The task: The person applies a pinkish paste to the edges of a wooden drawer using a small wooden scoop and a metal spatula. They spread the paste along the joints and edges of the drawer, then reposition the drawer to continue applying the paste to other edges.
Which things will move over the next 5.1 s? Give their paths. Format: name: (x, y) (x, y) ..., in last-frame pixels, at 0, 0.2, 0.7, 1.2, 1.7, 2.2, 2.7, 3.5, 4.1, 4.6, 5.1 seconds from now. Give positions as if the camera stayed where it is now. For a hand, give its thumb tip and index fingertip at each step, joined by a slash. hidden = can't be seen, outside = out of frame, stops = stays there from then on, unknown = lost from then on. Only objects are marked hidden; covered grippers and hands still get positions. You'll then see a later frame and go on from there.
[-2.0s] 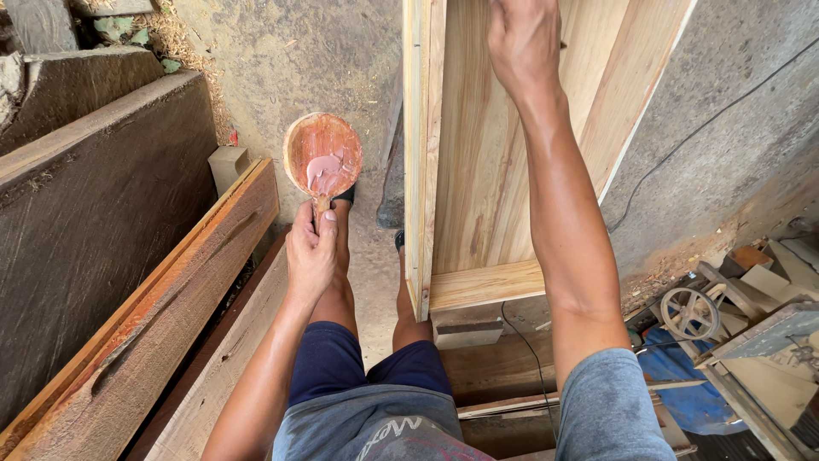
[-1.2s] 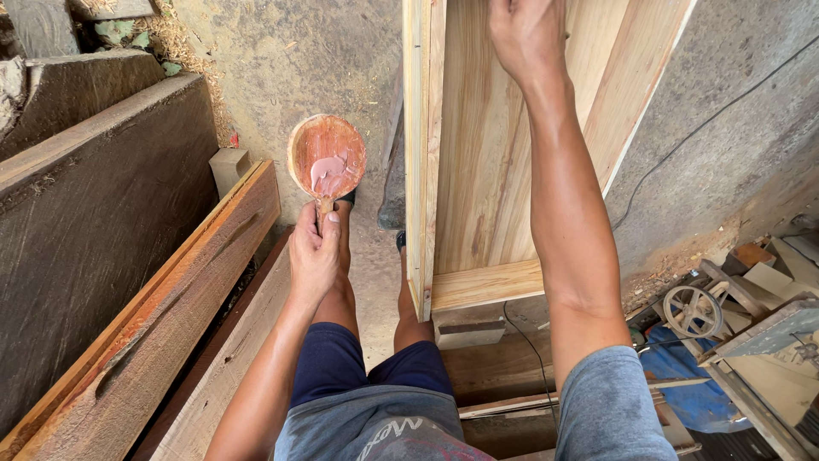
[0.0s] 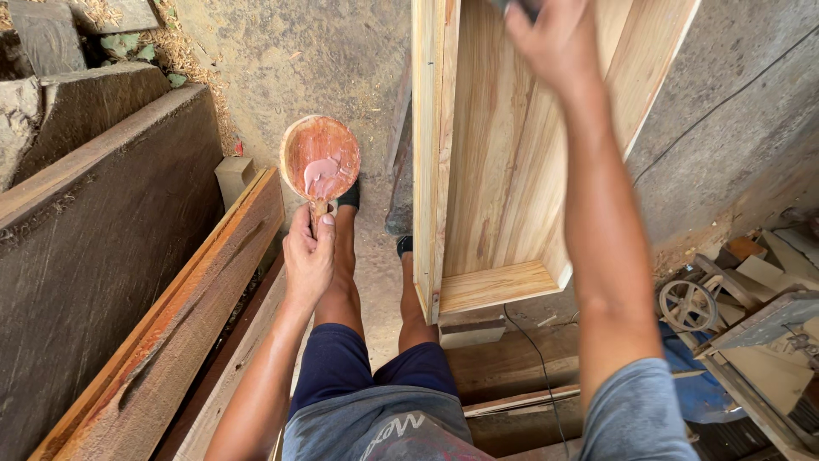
wooden scoop with pink paste: (320, 161) (326, 165) (339, 183) (336, 187) (337, 182) (337, 185) (337, 183) (335, 176) (344, 174) (390, 179) (394, 188)
metal spatula: hidden (469, 44) (441, 30) (464, 38) (451, 54) (454, 45) (444, 68) (466, 65) (453, 54) (414, 217) (444, 219)
left hand: (330, 216)/(326, 210) (333, 220)/(328, 211) (347, 237)/(343, 224) (345, 238)/(340, 225) (347, 235)/(341, 224) (348, 237)/(343, 225) (346, 234)/(342, 226) (343, 233)/(337, 221) (351, 230)/(350, 224) (393, 244)/(390, 232) (397, 252)/(390, 238)

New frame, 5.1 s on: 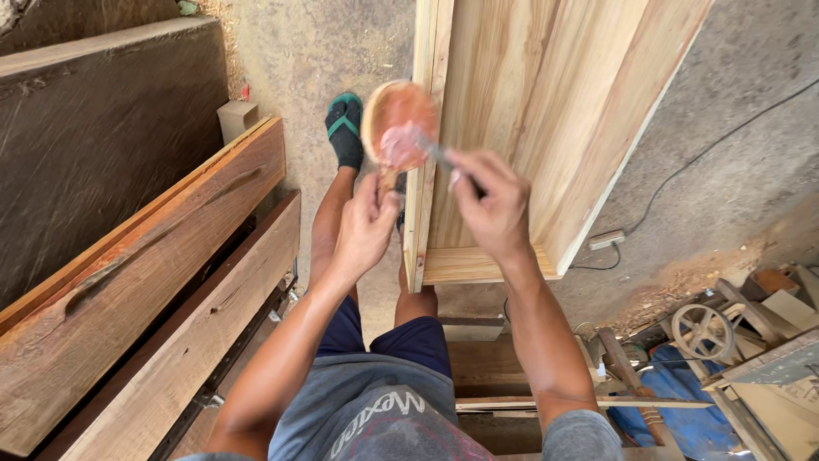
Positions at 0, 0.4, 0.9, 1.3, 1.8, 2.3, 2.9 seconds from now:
wooden scoop with pink paste: (399, 129) (354, 159) (342, 144) (344, 140) (345, 142) (348, 138) (350, 136)
metal spatula: (444, 159) (481, 17) (482, 2) (471, 33) (469, 46) (472, 27) (468, 53)
left hand: (393, 196)/(389, 184) (356, 212)/(353, 209) (346, 200)/(344, 190) (346, 199)/(344, 189) (347, 200)/(344, 190) (350, 197)/(345, 189) (352, 195)/(347, 187)
right hand: (459, 172)/(449, 152) (484, 29)/(482, 0) (489, 26)/outside (478, 63)/(471, 43) (474, 76)/(467, 53) (489, 62)/(481, 33) (474, 83)/(465, 59)

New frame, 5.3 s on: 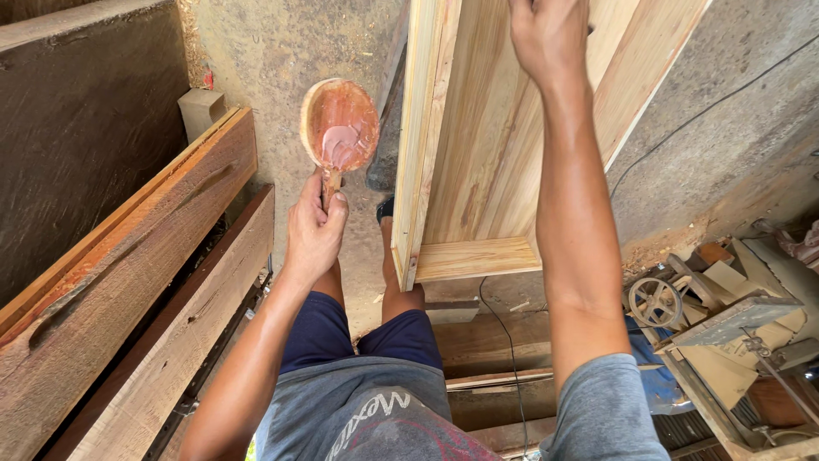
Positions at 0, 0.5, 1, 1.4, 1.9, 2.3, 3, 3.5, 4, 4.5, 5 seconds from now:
wooden scoop with pink paste: (339, 129) (338, 126) (348, 143) (351, 143) (347, 149) (344, 146) (350, 147) (344, 142) (344, 139) (343, 122) (349, 127)
metal spatula: (589, 28) (485, 27) (453, 40) (457, 54) (464, 58) (474, 36) (471, 60) (502, 51) (470, 54) (472, 79) (495, 49)
left hand: (341, 196)/(335, 178) (341, 194)/(335, 171) (347, 208)/(344, 191) (349, 212)/(341, 182) (346, 215)/(338, 183) (345, 213)/(338, 186) (349, 211)/(343, 187) (346, 208)/(340, 192) (345, 205)/(338, 179) (341, 188)/(337, 176) (341, 188)/(337, 177)
right hand: outside (510, 36)/(501, 29) (465, 74)/(466, 46) (460, 86)/(460, 52) (473, 86)/(470, 54) (484, 66)/(471, 34) (480, 78)/(466, 48) (489, 67)/(471, 28) (485, 81)/(470, 59) (500, 87)/(481, 67) (507, 55)/(497, 43)

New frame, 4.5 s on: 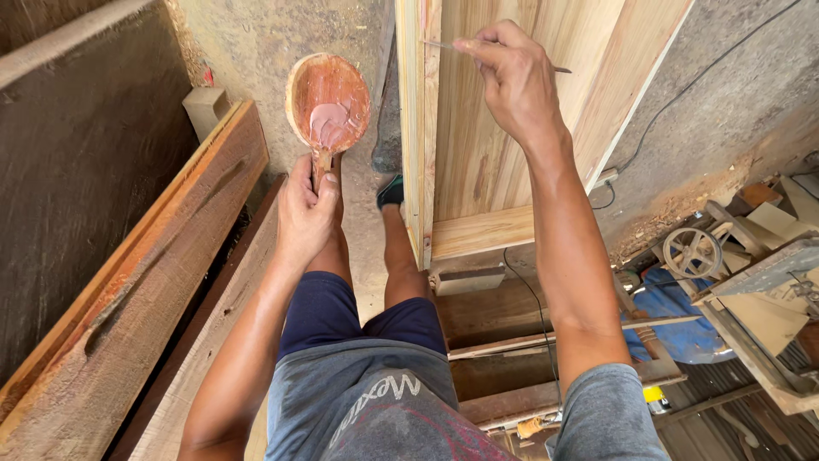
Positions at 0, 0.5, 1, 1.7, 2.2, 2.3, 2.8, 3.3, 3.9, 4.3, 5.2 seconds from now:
wooden scoop with pink paste: (328, 109) (333, 113) (331, 108) (376, 137) (381, 140) (385, 134) (377, 127) (306, 133) stops
metal spatula: (454, 46) (476, 9) (454, 12) (437, 177) (420, 197) (427, 193) (395, 179) (444, 62) (439, 32) (467, 37) (526, 72)
left hand: (333, 176)/(328, 165) (332, 177)/(329, 165) (337, 180)/(337, 171) (375, 218)/(382, 200) (388, 219)/(383, 188) (392, 218)/(384, 187) (384, 211)/(373, 179) (325, 195)/(316, 185) (321, 207)/(311, 194) (320, 206)/(310, 193) (319, 204)/(301, 165)
right hand: (485, 51)/(462, 32) (490, 15)/(477, 3) (477, 40)/(464, 30) (457, 199)/(453, 172) (442, 215)/(438, 191) (439, 215)/(436, 189) (417, 200)/(410, 173) (454, 82)/(450, 52) (443, 52)/(431, 37) (455, 47)/(438, 16) (464, 40)/(450, 28)

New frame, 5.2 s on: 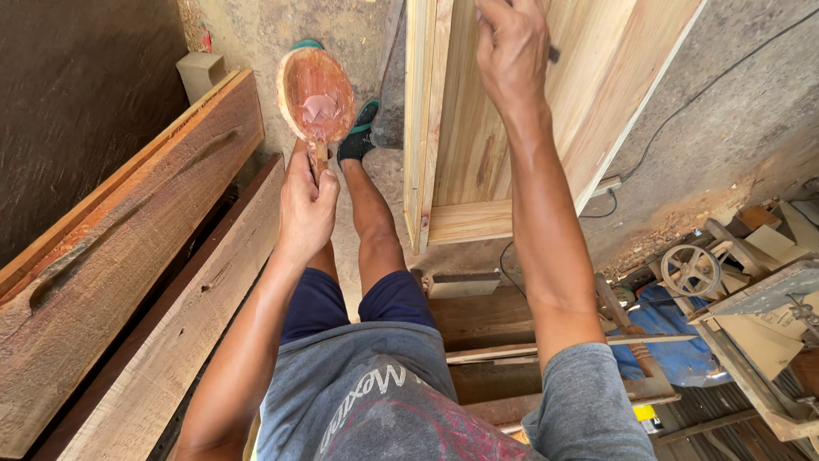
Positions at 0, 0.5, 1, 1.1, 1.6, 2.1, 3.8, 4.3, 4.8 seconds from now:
metal spatula: (550, 53) (482, 25) (561, 47) (568, 43) (480, 39) (550, 70) (590, 17) (576, 31) (442, 98)
left hand: (327, 173)/(311, 131) (325, 170)/(319, 149) (328, 170)/(321, 155) (326, 168)/(319, 149) (327, 169)/(320, 151) (333, 168)/(315, 127) (324, 170)/(312, 135) (326, 168)/(316, 136) (336, 163)/(336, 143)
right hand: (489, 15)/(476, 0) (491, 45)/(475, 13) (491, 4)/(491, 6) (494, 12)/(493, 17) (489, 57)/(473, 33) (489, 11)/outside (515, 8)/(513, 25) (496, 20)/(496, 22) (453, 105)/(448, 97)

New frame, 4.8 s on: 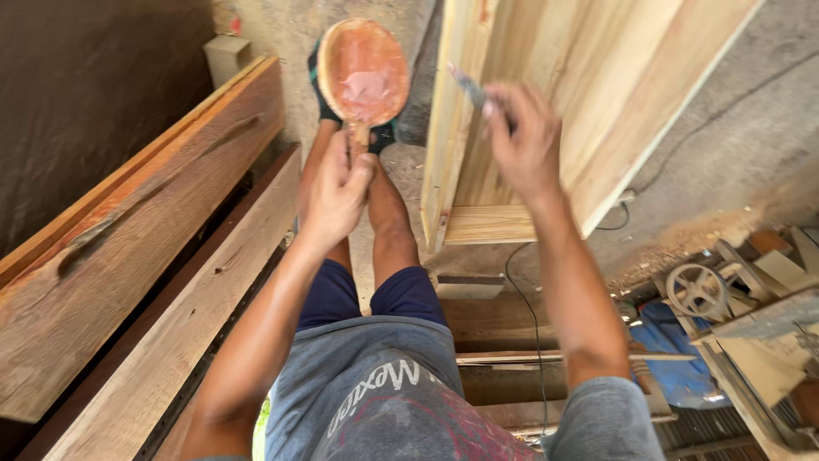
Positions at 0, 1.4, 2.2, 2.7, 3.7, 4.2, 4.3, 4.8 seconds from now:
wooden scoop with pink paste: (362, 78) (364, 92) (361, 87) (358, 85) (350, 90) stops
metal spatula: (476, 95) (490, 32) (505, 39) (490, 66) (481, 70) (488, 68) (499, 70) (484, 98)
left hand: (365, 153)/(366, 132) (370, 168)/(361, 146) (369, 162)/(359, 146) (364, 163)/(356, 139) (359, 165)/(350, 142) (356, 169)/(340, 123) (357, 169)/(339, 124) (354, 168)/(334, 120)
right hand: (487, 102)/(482, 94) (497, 61)/(500, 32) (506, 59)/(501, 29) (495, 89)/(486, 75) (494, 94)/(482, 78) (497, 92)/(488, 68) (500, 92)/(491, 66) (492, 118)/(476, 102)

